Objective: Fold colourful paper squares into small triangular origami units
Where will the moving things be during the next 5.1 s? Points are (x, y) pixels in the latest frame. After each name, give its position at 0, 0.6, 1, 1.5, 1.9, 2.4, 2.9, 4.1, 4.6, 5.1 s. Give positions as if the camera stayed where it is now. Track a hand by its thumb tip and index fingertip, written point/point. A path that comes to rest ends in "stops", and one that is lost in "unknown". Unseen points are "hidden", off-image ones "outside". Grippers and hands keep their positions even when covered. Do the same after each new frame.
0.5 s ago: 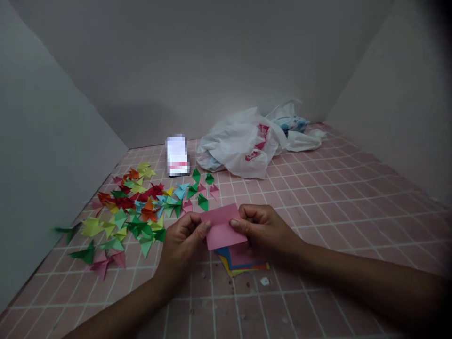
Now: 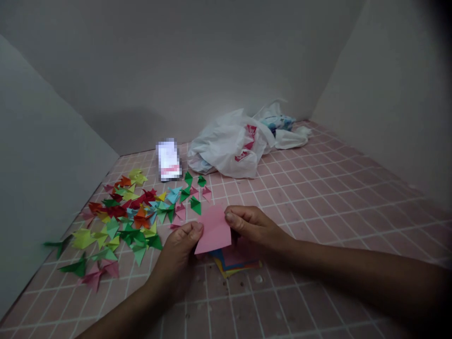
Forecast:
pink paper square: (213, 229) (212, 226) (210, 238) (210, 234) (208, 223) (214, 229) (214, 232) (214, 232) (215, 232) (215, 239)
left hand: (208, 223)/(205, 236) (198, 220)/(195, 238) (204, 226)/(205, 247) (211, 237)/(205, 241) (196, 221)/(191, 208) (207, 229)/(204, 226) (195, 231)/(201, 235) (208, 231)/(199, 224) (208, 230)/(205, 223) (210, 229)/(209, 244)
right hand: (223, 215)/(232, 238) (221, 215)/(230, 225) (210, 266)/(215, 259) (218, 237)/(220, 248) (224, 218)/(230, 225) (217, 228)/(218, 224) (227, 223)/(224, 224) (220, 220)/(221, 221) (218, 223)/(223, 225) (216, 230)/(219, 232)

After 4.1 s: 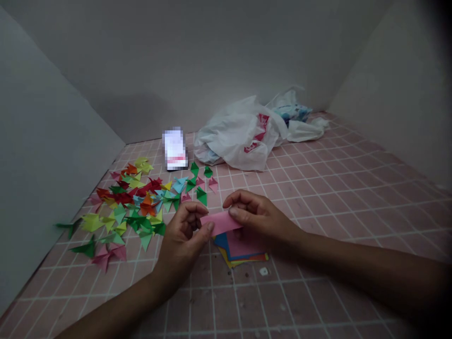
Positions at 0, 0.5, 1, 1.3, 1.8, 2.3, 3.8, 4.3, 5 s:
pink paper square: (221, 222) (222, 223) (221, 229) (221, 230) (222, 231) (222, 234) (222, 221) (221, 220) (219, 224)
left hand: (214, 221)/(206, 214) (215, 220)/(211, 214) (217, 220)/(215, 234) (218, 220)/(216, 233) (217, 220)/(216, 235) (218, 220)/(215, 238) (215, 221)/(211, 232) (218, 221)/(214, 229) (226, 229)/(219, 229)
right hand: (228, 211)/(228, 211) (225, 214)/(230, 216) (223, 221)/(226, 223) (223, 222)/(226, 222) (223, 222)/(227, 225) (221, 223)/(226, 226) (229, 200)/(231, 233) (224, 220)/(234, 228) (225, 224)/(233, 233)

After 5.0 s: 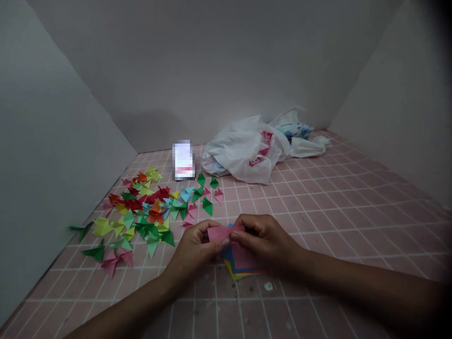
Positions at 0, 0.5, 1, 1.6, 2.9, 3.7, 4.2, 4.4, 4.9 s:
pink paper square: (225, 234) (224, 235) (226, 232) (228, 244) (226, 236) (227, 243) (227, 241) (227, 240) (226, 249)
left hand: (233, 239)/(225, 239) (228, 238)/(221, 250) (223, 230)/(222, 244) (223, 237)/(224, 247) (225, 233)/(217, 244) (226, 235)/(223, 246) (228, 233)/(223, 242) (228, 233)/(221, 242) (226, 237)/(224, 244)
right hand: (231, 234)/(239, 244) (229, 238)/(239, 247) (231, 231)/(240, 244) (231, 231)/(237, 243) (226, 238)/(239, 241) (230, 229)/(235, 234) (230, 229)/(232, 227) (232, 235)/(230, 226) (240, 235)/(233, 236)

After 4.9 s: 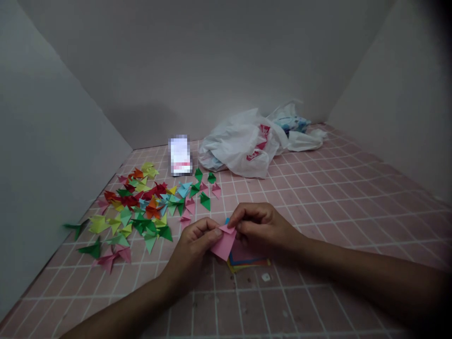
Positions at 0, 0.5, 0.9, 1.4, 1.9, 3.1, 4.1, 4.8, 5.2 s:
pink paper square: (224, 242) (224, 242) (224, 241) (223, 241) (222, 239) (226, 244) (233, 197) stops
left hand: (223, 230)/(221, 238) (223, 225)/(220, 239) (223, 226)/(219, 237) (223, 226)/(218, 237) (223, 226)/(216, 237) (225, 230)/(223, 242) (190, 154)/(171, 140) (189, 151)/(170, 139) (190, 151)/(168, 139)
right hand: (237, 228)/(230, 229) (237, 229)/(232, 234) (235, 228)/(233, 232) (232, 228)/(234, 232) (228, 224)/(229, 226) (230, 229)/(236, 235) (240, 188)/(244, 195) stops

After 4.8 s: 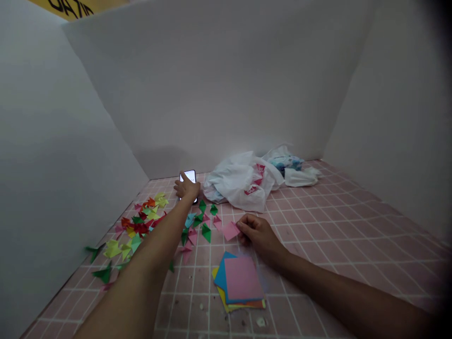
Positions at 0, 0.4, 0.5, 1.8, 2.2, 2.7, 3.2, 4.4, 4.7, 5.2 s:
pink paper square: (231, 231) (231, 230) (230, 230) (230, 232) (227, 252) (227, 250) (227, 253) (224, 255) (223, 253) (227, 239)
left hand: (197, 184)/(181, 173) (197, 183)/(180, 174) (197, 183)/(179, 173) (210, 190)/(210, 187) (228, 239)/(227, 253) (228, 235)/(226, 247) (230, 242)/(228, 253) (223, 244)/(220, 255) (223, 242)/(224, 254) (182, 192)/(174, 186)
right hand: (235, 222)/(241, 230) (235, 223)/(242, 230) (235, 222)/(242, 230) (236, 223)/(241, 230) (230, 239)/(235, 248) (230, 237)/(235, 244) (229, 240)/(233, 246) (230, 238)/(237, 251) (228, 241)/(234, 251) (232, 230)/(240, 239)

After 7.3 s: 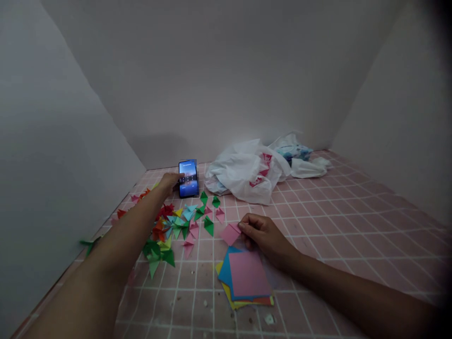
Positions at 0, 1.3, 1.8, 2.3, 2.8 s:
pink paper square: (230, 234) (231, 233) (231, 234) (231, 233) (228, 270)
right hand: (237, 224)/(245, 233) (237, 223)/(245, 233) (236, 223)/(244, 233) (237, 223)/(245, 233) (231, 255)/(238, 265)

